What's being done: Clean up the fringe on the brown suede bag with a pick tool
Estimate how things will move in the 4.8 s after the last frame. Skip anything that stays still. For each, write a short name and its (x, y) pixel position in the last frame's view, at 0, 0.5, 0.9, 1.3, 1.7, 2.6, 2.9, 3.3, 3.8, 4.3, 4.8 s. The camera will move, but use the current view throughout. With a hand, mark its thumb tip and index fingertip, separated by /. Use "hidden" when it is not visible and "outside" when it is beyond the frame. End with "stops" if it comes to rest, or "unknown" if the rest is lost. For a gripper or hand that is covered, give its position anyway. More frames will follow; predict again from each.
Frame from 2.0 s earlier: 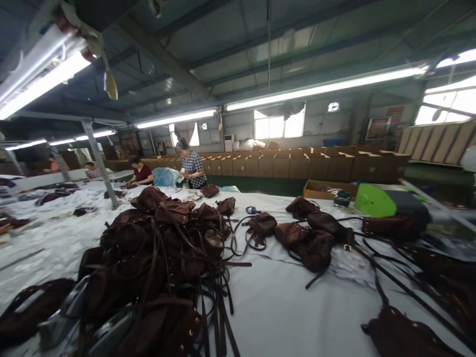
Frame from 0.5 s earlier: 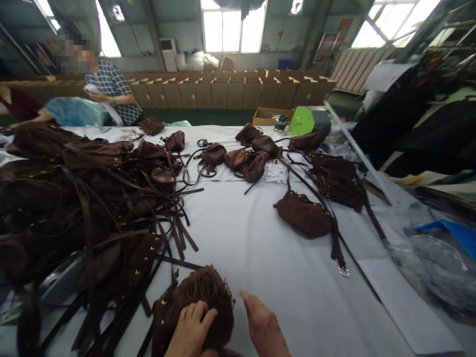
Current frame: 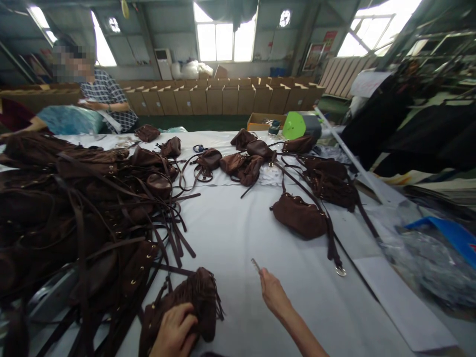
brown suede fringed bag: (182, 315) (164, 312) (177, 317) (179, 323) (174, 328) (183, 338) (184, 336) (181, 335) (187, 322) (192, 317) (192, 328)
small pale comb pick tool: (257, 266) (236, 290) (244, 302) (207, 297) (222, 277) (241, 290) (249, 282) (226, 315) (229, 280) (229, 270) (256, 274)
left hand: (189, 330)/(195, 322) (197, 277)/(187, 245) (214, 289)/(208, 289) (200, 270)/(200, 280) (201, 339)/(207, 299) outside outside (217, 356)/(226, 352) (207, 352)/(222, 335) (230, 286)/(224, 273) (230, 314)/(229, 321)
right hand: (262, 278)/(254, 276) (238, 299)/(233, 297) (249, 313)/(242, 304) (233, 302)/(218, 293) (244, 289)/(231, 278) (254, 296)/(248, 292) (252, 282)/(248, 284) (238, 328)/(227, 326) (249, 292)/(237, 281) (247, 284)/(236, 269) (251, 274)/(247, 278)

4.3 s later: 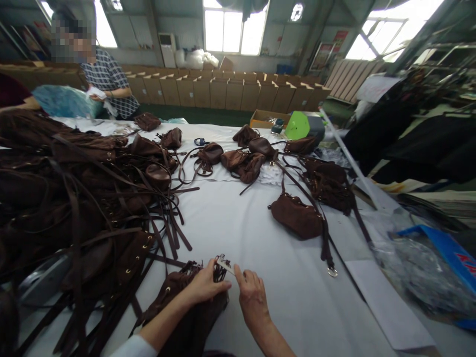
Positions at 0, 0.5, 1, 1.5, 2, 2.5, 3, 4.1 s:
brown suede fringed bag: (189, 309) (189, 320) (190, 317) (191, 319) (188, 314) (184, 316) (181, 314) (179, 322)
small pale comb pick tool: (227, 266) (254, 271) (229, 284) (240, 310) (226, 303) (249, 283) (211, 289) (327, 260)
left hand: (228, 282)/(222, 268) (227, 308)/(225, 315) (227, 277)/(230, 281) (209, 265)/(228, 271) (220, 275)/(214, 287) (203, 263)/(204, 275) (207, 268)/(206, 287) (211, 292)/(206, 319)
right hand: (245, 280)/(234, 265) (249, 271)/(245, 274) (234, 294)/(227, 289) (233, 296)/(225, 288) (229, 310)/(217, 310) (258, 290)/(250, 278) (223, 304)/(215, 301) (312, 263)/(296, 238)

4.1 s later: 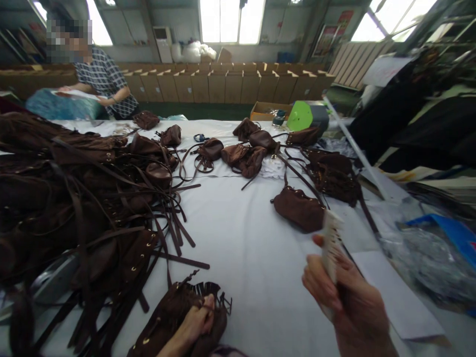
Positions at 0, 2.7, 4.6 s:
brown suede fringed bag: (182, 319) (191, 306) (214, 299)
small pale comb pick tool: (329, 256) (252, 268) (209, 294)
left hand: (213, 289)/(209, 315) (167, 277)/(166, 285) (196, 275)/(205, 282)
right hand: (314, 260)/(297, 234) (251, 271)/(250, 272) (227, 308)/(214, 290)

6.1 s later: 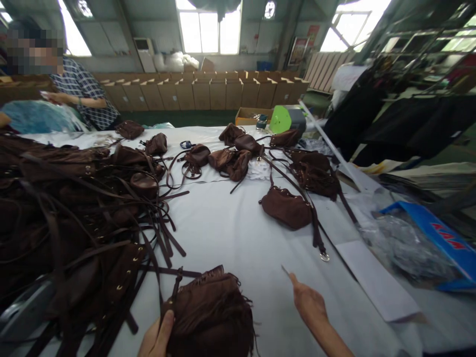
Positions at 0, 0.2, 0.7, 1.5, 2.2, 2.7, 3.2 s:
small pale comb pick tool: (287, 273) (238, 273) (234, 285) (193, 311) (208, 304) (273, 272) (211, 293)
left hand: (175, 310)/(182, 310) (179, 296)/(187, 303) (185, 315)/(186, 311) (180, 285)/(189, 297) (193, 308)/(195, 293) (185, 302)/(186, 301) unknown
right hand: (300, 288)/(290, 274) (253, 293)/(243, 272) (252, 297)/(238, 285) (207, 335)/(197, 305) (229, 319)/(216, 297) (281, 285)/(272, 273) (233, 308)/(218, 292)

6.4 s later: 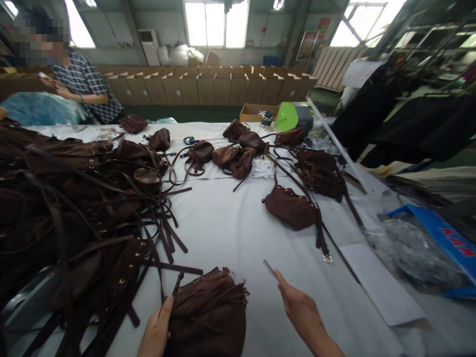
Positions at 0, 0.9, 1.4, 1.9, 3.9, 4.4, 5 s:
brown suede fringed bag: (207, 315) (201, 312) (198, 303) (201, 310) (211, 312) (211, 310) (212, 307)
small pale comb pick tool: (272, 272) (218, 283) (221, 287) (217, 276) hidden (212, 299) (219, 271)
left hand: (173, 296)/(182, 302) (165, 297)/(186, 316) (188, 289)/(185, 283) (197, 299)/(205, 286) (216, 315)/(216, 314) unknown
right hand: (288, 291)/(274, 271) (234, 293)/(223, 287) (233, 303)/(222, 293) (227, 293)/(218, 277) (238, 279)/(229, 264) (238, 313)/(220, 290) (234, 280)/(224, 268)

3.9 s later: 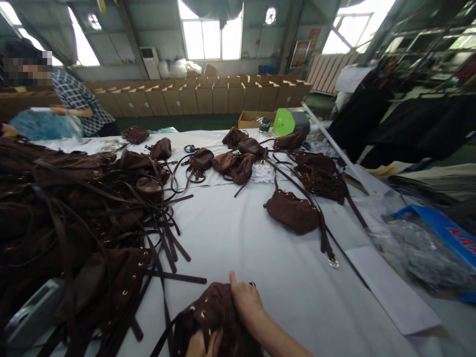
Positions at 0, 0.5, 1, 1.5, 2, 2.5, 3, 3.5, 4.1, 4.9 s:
small pale comb pick tool: hidden (217, 308) (223, 279) (243, 293) (265, 278) (216, 294) (212, 275) (243, 255) (226, 289) (241, 300)
right hand: (243, 287)/(232, 271) (244, 322)/(224, 298) (239, 288)/(228, 275) (242, 284)/(236, 293) (261, 269)/(257, 267) (239, 312)/(222, 290) (220, 281)/(214, 273) (247, 272)/(245, 254) (228, 291)/(222, 288) (243, 307)/(239, 307)

